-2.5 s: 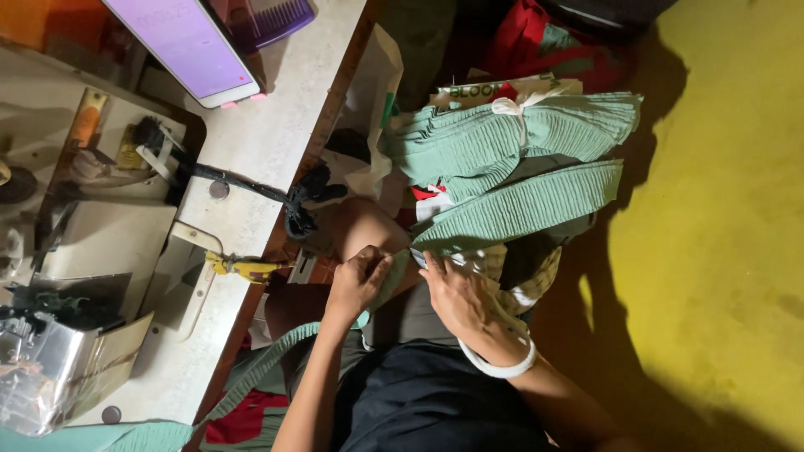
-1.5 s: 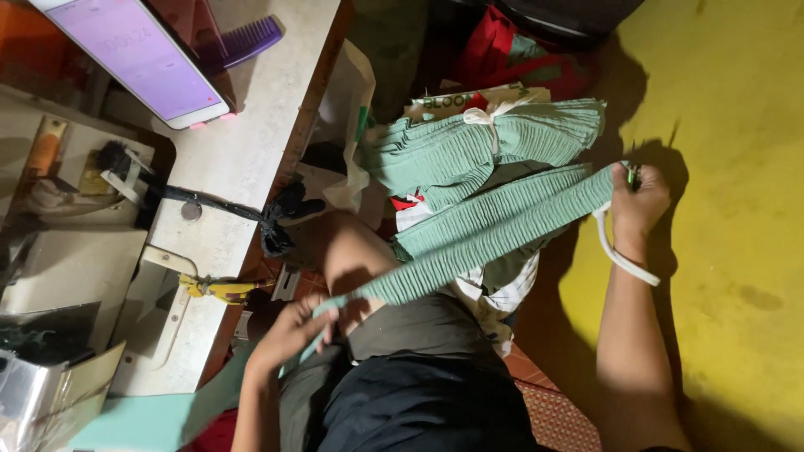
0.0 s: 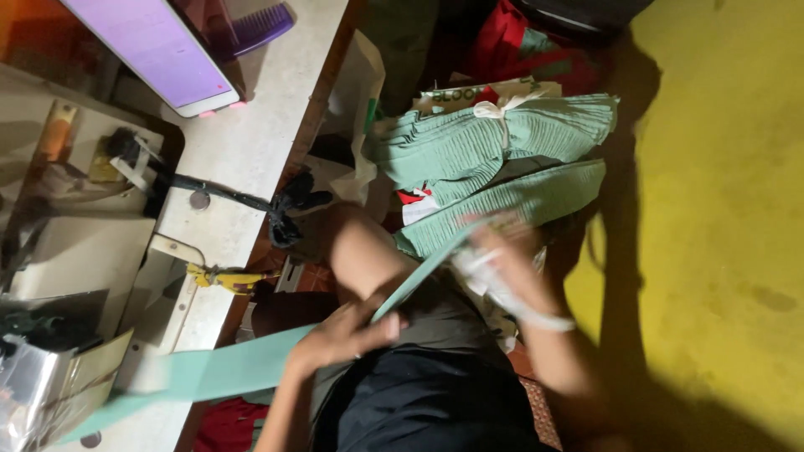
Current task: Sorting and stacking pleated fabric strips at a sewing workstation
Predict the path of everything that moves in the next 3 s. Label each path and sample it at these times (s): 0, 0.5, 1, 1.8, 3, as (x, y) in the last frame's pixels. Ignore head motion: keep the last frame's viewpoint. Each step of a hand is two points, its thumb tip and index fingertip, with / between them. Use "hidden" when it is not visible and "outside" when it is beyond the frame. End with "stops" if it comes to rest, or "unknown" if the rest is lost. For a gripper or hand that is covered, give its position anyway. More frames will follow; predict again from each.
green thread snips with white cord: hidden (657, 165) (444, 259) (432, 269) (651, 167)
mint green pleated fabric strip: (314, 342) (516, 211) (498, 209) (498, 209) hidden
mint green pleated fabric strip: hidden (241, 373) (247, 373) (265, 368) (512, 211)
left hand: (392, 319)/(394, 325) (353, 277)/(343, 294) (371, 262)/(361, 277) (407, 287)/(408, 278) (342, 261)/(343, 266)
right hand: (491, 236)/(473, 229) (650, 152)/(656, 164) (454, 259)/(469, 239) (416, 267)/(423, 264) (647, 151)/(651, 172)

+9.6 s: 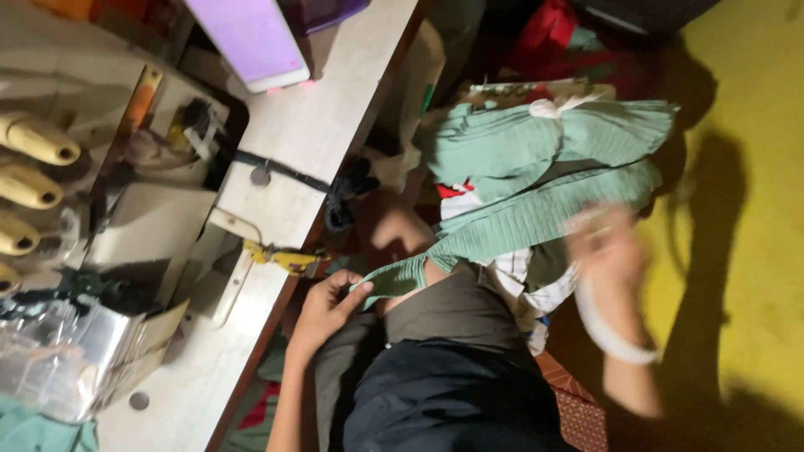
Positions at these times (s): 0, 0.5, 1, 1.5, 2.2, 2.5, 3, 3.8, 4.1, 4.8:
green thread snips with white cord: (595, 229) (439, 265) (443, 266) (465, 304) (730, 166) (703, 181) (443, 266) outside (717, 177) (439, 260)
mint green pleated fabric strip: (393, 279) (398, 285) (400, 287) (423, 321) (564, 213) (548, 210) (548, 210) (548, 210) hidden hidden
mint green pleated fabric strip: hidden hidden hidden hidden (386, 276) (400, 270) (403, 274) (579, 227) (561, 213) (550, 210)
mint green pleated fabric strip: hidden hidden hidden hidden hidden hidden hidden (357, 286) (389, 267) (407, 267)
left hand: (368, 285)/(365, 290) (378, 296)/(373, 302) (381, 296)/(377, 302) (424, 312)/(433, 315) (374, 281)/(369, 292) (391, 276)/(391, 283) (399, 288)/(397, 291) (367, 297)/(359, 297) (387, 275)/(389, 286) (406, 276)/(400, 284)
right hand: (580, 200)/(599, 192) (440, 279)/(451, 263) (442, 281)/(453, 265) (468, 277)/(438, 266) (720, 150)/(721, 177) (675, 162)/(704, 165) (448, 282)/(448, 263) (756, 174)/(765, 181) (704, 165)/(704, 174) (443, 277)/(447, 257)

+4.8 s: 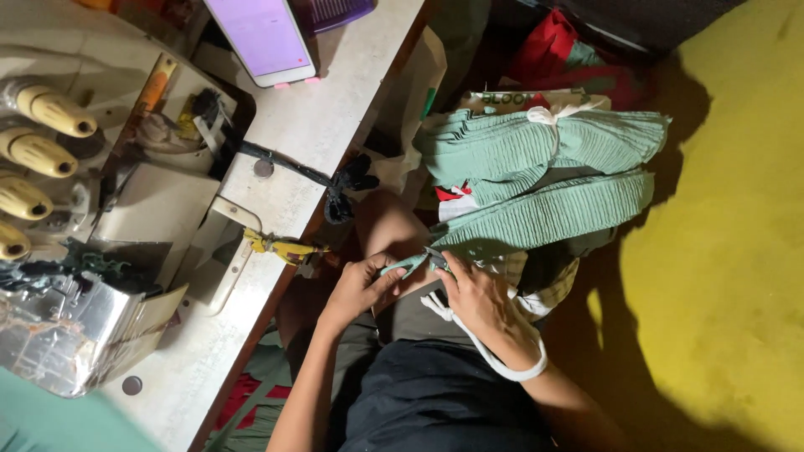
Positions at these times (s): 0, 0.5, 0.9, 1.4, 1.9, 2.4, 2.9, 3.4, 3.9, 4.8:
green thread snips with white cord: (436, 260) (483, 273) (585, 225) (689, 176) (429, 266) (452, 282) (588, 227) (692, 185) (725, 180) (689, 189)
mint green pleated fabric strip: (404, 265) (435, 292) (595, 246) (537, 216) (537, 216) (537, 216) (537, 216) hidden hidden hidden
mint green pleated fabric strip: hidden hidden (357, 296) (395, 278) (397, 283) (411, 296) (584, 244) (550, 214) (562, 227) (545, 225)
left hand: (404, 273)/(398, 281) (429, 305)/(424, 307) (364, 294)/(347, 301) (400, 269)/(378, 284) (410, 272)/(388, 287) (419, 290)/(406, 300) (371, 295)/(360, 305) (417, 259)/(406, 276) (370, 282)/(365, 291) (376, 283)/(374, 290)
right hand: (439, 277)/(444, 257) (463, 268)/(455, 270) outside (657, 159)/(708, 160) (429, 283)/(435, 258) (433, 281)/(434, 263) unknown

